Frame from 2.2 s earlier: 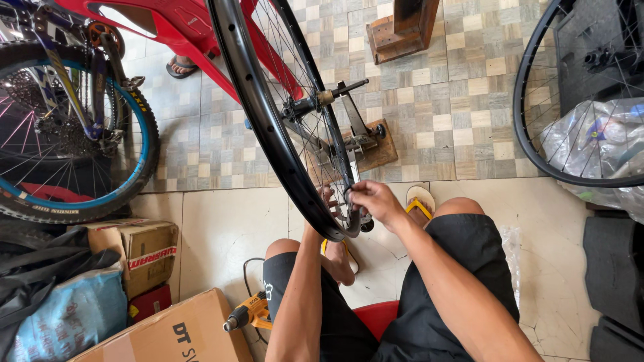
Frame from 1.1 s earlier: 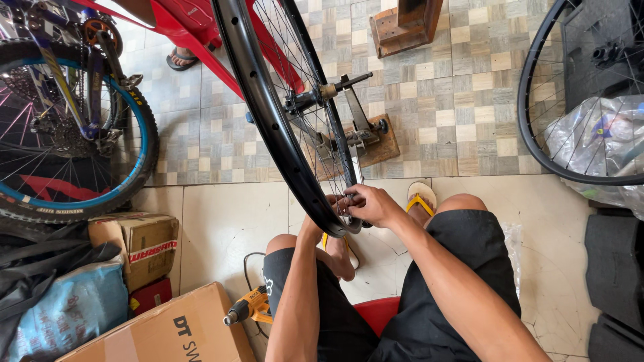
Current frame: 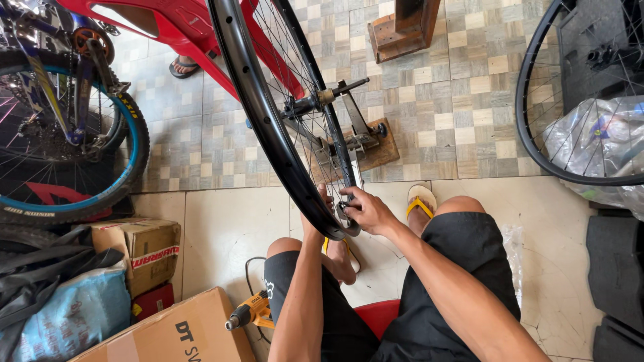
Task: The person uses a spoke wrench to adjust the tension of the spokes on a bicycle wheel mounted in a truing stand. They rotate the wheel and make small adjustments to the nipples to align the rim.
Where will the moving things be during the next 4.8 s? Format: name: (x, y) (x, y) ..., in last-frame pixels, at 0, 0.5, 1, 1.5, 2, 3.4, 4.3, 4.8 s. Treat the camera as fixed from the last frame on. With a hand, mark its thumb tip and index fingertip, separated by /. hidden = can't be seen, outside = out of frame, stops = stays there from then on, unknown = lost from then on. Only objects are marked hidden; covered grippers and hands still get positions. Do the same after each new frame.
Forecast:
small ring-shaped spoke wrench: (345, 204) (341, 197) (349, 196) (348, 201) (353, 202) (365, 184) (351, 195) (354, 199)
left hand: (322, 186)/(327, 197) (334, 190)/(340, 186) (342, 192)/(340, 194) (343, 191)/(341, 196) (347, 196)/(339, 207) (339, 188)/(341, 185) (343, 194)/(344, 199) (350, 194)/(337, 207)
right hand: (347, 211)/(343, 192) (347, 200)/(346, 195) (354, 199)/(350, 196) (356, 203)/(345, 192) (345, 215)/(349, 186) (365, 181)/(362, 179) (354, 201)/(349, 190) (349, 209)/(351, 191)

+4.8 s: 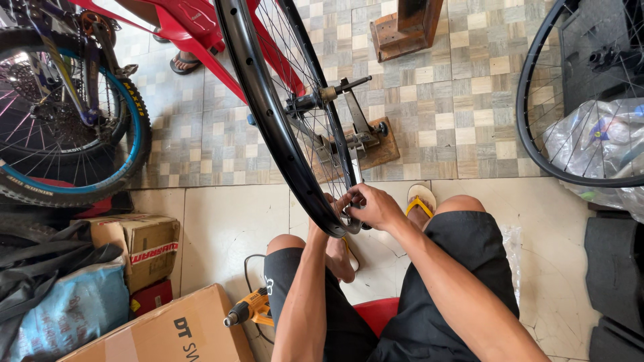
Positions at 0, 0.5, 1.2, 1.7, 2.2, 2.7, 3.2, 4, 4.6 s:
black bicycle wheel with brass-coloured freehub: (293, 103) (296, 101) (305, 101) (325, 90) (331, 88) (328, 90) (322, 94) (323, 93) (315, 95)
small ring-shaped spoke wrench: (354, 201) (347, 202) (359, 181) (391, 178) (396, 179) stops
left hand: (350, 196)/(336, 209) (331, 185)/(330, 199) (332, 186)/(338, 182) (341, 172)/(343, 169) (332, 164)/(334, 160) (335, 167)/(337, 165) (325, 155)/(330, 157) (326, 169)/(342, 184) (300, 150)/(316, 149)
right hand: (349, 210)/(352, 193) (346, 208)/(346, 186) (361, 180)/(362, 176) (389, 184)/(381, 171) (393, 183)/(386, 171) (387, 184)/(384, 171) stops

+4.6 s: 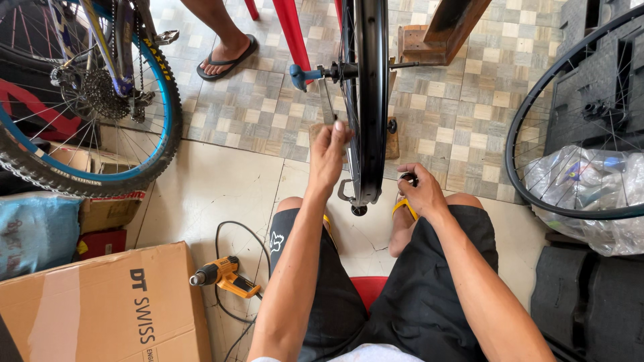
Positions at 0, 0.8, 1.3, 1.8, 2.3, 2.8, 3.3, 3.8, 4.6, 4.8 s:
black bicycle wheel with brass-coloured freehub: (365, 78) (386, 80) (378, 77) (379, 73) (366, 67) (369, 67) (363, 74) stops
small ring-shaped spoke wrench: (409, 179) hidden hidden hidden hidden hidden hidden (403, 188) stops
left hand: (337, 126)/(348, 131) (333, 150)/(340, 159) (326, 144)/(336, 156) (325, 152)/(332, 166) (328, 152)/(332, 168) (330, 151)/(335, 166) (349, 157)/(350, 163) (356, 151)/(359, 167) (337, 150)/(343, 157) (341, 153)/(345, 162)
right hand: (400, 181)/(399, 171) (364, 234)/(365, 226) (360, 224)/(362, 215) (362, 227)/(363, 217) (365, 234)/(366, 224) (367, 223)/(366, 212) (393, 196)/(390, 182) (399, 195)/(400, 183) stops

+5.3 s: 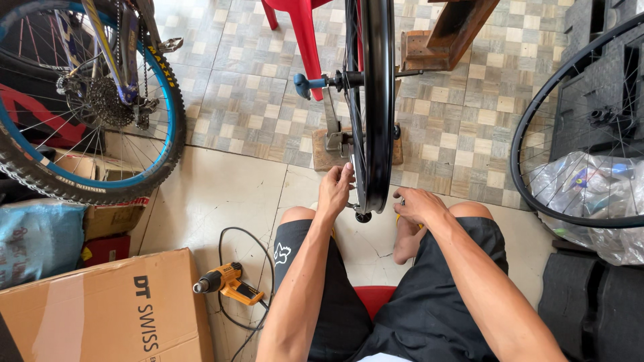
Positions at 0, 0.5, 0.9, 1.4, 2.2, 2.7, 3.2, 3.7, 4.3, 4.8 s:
black bicycle wheel with brass-coloured freehub: (371, 84) (370, 85) (370, 85) (371, 85) (371, 87) (371, 87) (401, 83) (387, 90) stops
left hand: (349, 163)/(351, 173) (351, 165)/(353, 174) (352, 165)/(353, 175) (353, 165)/(354, 176) (353, 166)/(353, 178) (354, 167)/(353, 179) (337, 156)/(341, 156) (336, 153)/(345, 157) stops

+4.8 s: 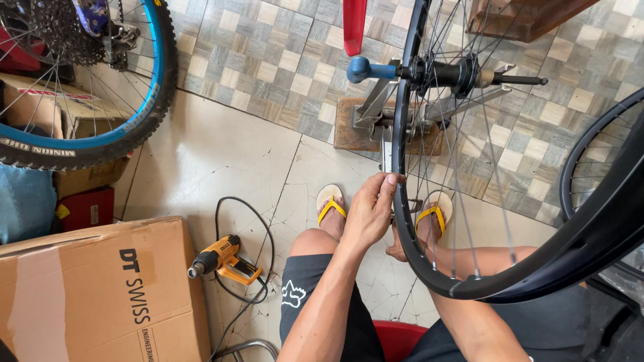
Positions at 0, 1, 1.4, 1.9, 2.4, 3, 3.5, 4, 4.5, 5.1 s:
black bicycle wheel with brass-coloured freehub: (493, 96) (497, 90) (458, 78) (450, 73) (472, 93) (464, 85) (465, 86) (486, 114) (462, 79) (446, 67)
left hand: (393, 175)/(400, 180) (394, 165)/(398, 173) (390, 165)/(388, 167) (396, 169)/(399, 175) (431, 161)/(421, 170) (390, 162)/(396, 168) (407, 178)/(408, 165) (458, 161)/(455, 143) (416, 172)/(416, 179) (398, 165)/(400, 165)
right hand: (394, 251)/(399, 220) (398, 261)/(401, 236) (432, 218)/(437, 193) (450, 207)/(456, 183) (443, 205)/(446, 185) (442, 208)/(445, 189) (441, 209)/(443, 191) (439, 210)/(441, 192) (439, 210)/(442, 192) (448, 214)/(449, 188)

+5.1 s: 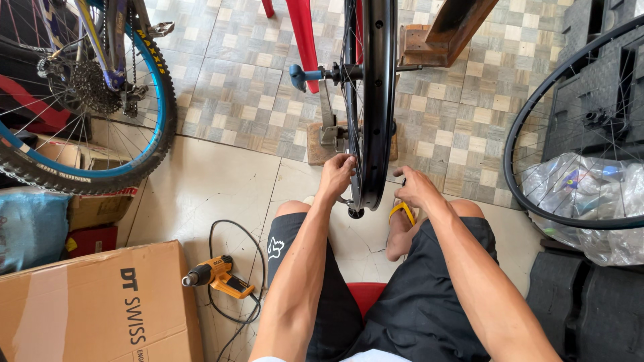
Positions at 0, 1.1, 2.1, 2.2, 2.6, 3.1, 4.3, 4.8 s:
black bicycle wheel with brass-coloured freehub: (371, 80) (367, 81) (343, 68) (344, 68) (351, 71) (358, 73) (362, 76) (352, 84)
small ring-shaped spoke wrench: (402, 181) (400, 181) (376, 179) (375, 178) (372, 180) (375, 179) (373, 188) (375, 180)
left hand: (352, 157)/(355, 159) (352, 156)/(356, 155) (369, 169)/(367, 169) (368, 170)/(366, 169) (362, 174)/(361, 176) (364, 177)/(363, 178) (370, 182)/(358, 183) (367, 170)/(359, 173)
right hand: (399, 191)/(398, 173) (398, 183)/(400, 175) (373, 184)/(376, 184) (373, 184)/(375, 185) (368, 185)/(371, 185) (367, 183)/(369, 183) (369, 192)/(363, 188) (374, 186)/(379, 186)

